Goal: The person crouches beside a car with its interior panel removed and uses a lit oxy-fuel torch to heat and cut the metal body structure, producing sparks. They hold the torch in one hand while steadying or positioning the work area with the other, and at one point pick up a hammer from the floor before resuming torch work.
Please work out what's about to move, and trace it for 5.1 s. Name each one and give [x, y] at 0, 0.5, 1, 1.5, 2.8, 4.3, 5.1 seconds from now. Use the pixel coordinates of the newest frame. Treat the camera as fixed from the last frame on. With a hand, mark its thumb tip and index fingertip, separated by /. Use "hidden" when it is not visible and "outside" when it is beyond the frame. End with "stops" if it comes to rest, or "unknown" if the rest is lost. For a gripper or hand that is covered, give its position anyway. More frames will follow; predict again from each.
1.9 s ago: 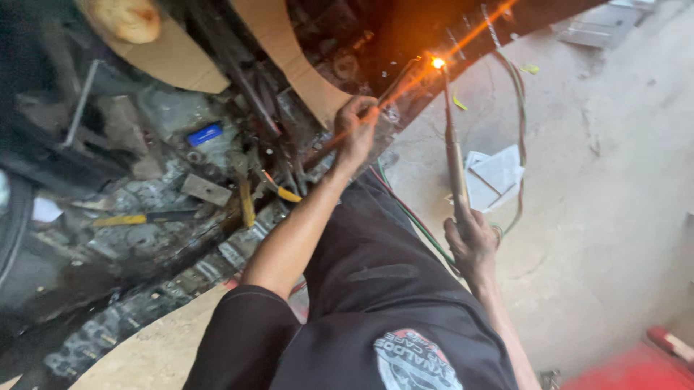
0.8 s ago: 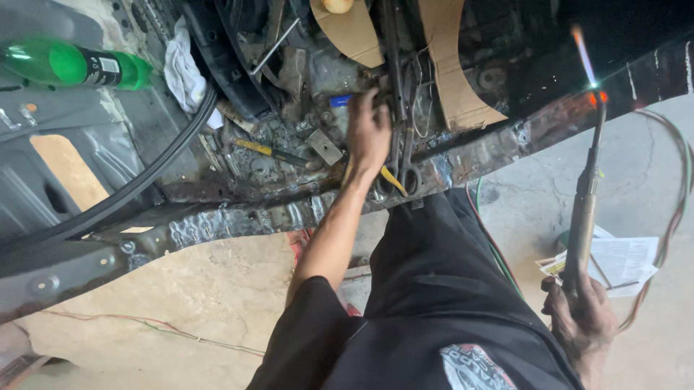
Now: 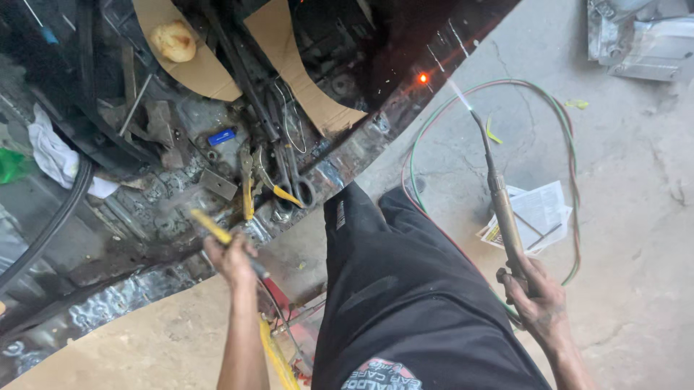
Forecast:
oxy-fuel torch: [501, 204] [550, 207] [568, 199] [569, 196] [569, 193] [464, 180] [461, 181]
yellow-handled hammer: [219, 233] [395, 116] [423, 112] [416, 110] [427, 137] [313, 125] [313, 125]
thin bent filler wire: [290, 117] [290, 117] [290, 117] [290, 117] [290, 117] [300, 92] [304, 138]
left hand: [237, 230]/[224, 229] [399, 134]/[398, 140] [410, 115]/[402, 113] [407, 121]/[400, 120] [402, 132]/[397, 133] [296, 95]/[284, 80] [296, 82]/[289, 82]
right hand: [506, 278]/[512, 247] [546, 280]/[556, 249] [560, 269]/[570, 242] [561, 269]/[572, 242] [563, 266]/[573, 239] [452, 264]/[477, 224] [444, 269]/[468, 235]

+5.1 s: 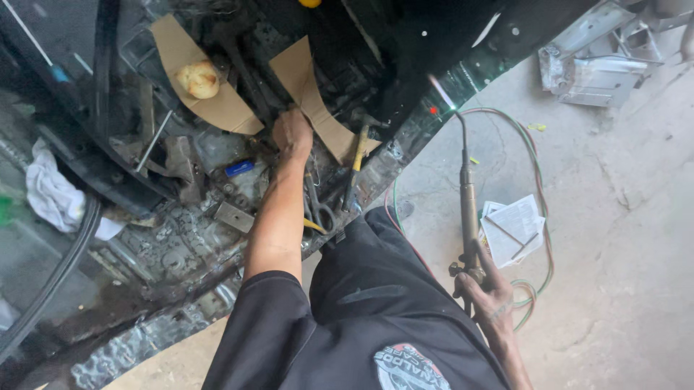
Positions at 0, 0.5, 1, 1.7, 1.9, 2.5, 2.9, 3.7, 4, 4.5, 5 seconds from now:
thin bent filler wire: [311, 163] [303, 161] [355, 159] [390, 148] [395, 146] [408, 140] stops
left hand: [304, 112]/[297, 111] [302, 103]/[300, 99] [353, 142]/[354, 145] [385, 151]/[385, 161] [388, 150]/[388, 158] [401, 144]/[398, 148] stops
right hand: [461, 276]/[478, 243] [452, 267]/[471, 241] [447, 256]/[462, 232] [450, 252]/[466, 229] [453, 254]/[467, 231] [459, 257]/[470, 235] stops

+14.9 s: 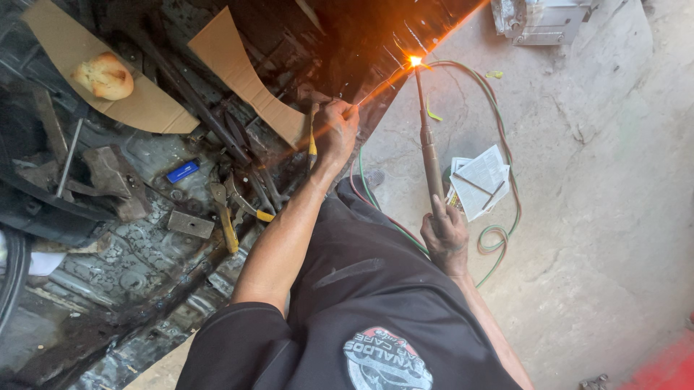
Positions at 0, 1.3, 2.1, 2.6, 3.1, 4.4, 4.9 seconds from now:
thin bent filler wire: [361, 102] [361, 104] [361, 104] [360, 105] [349, 163] [350, 108] [353, 107]
left hand: [356, 107]/[350, 116] [354, 107]/[350, 115] [354, 108]/[350, 117] [353, 110]/[353, 119] [346, 146]/[349, 156] [349, 135]/[355, 122] [352, 133]/[360, 129]
right hand: [427, 221]/[435, 195] [428, 221]/[435, 196] [427, 221]/[434, 196] [427, 221]/[435, 196] [427, 222]/[434, 197] [430, 207]/[437, 180] [430, 209]/[436, 180]

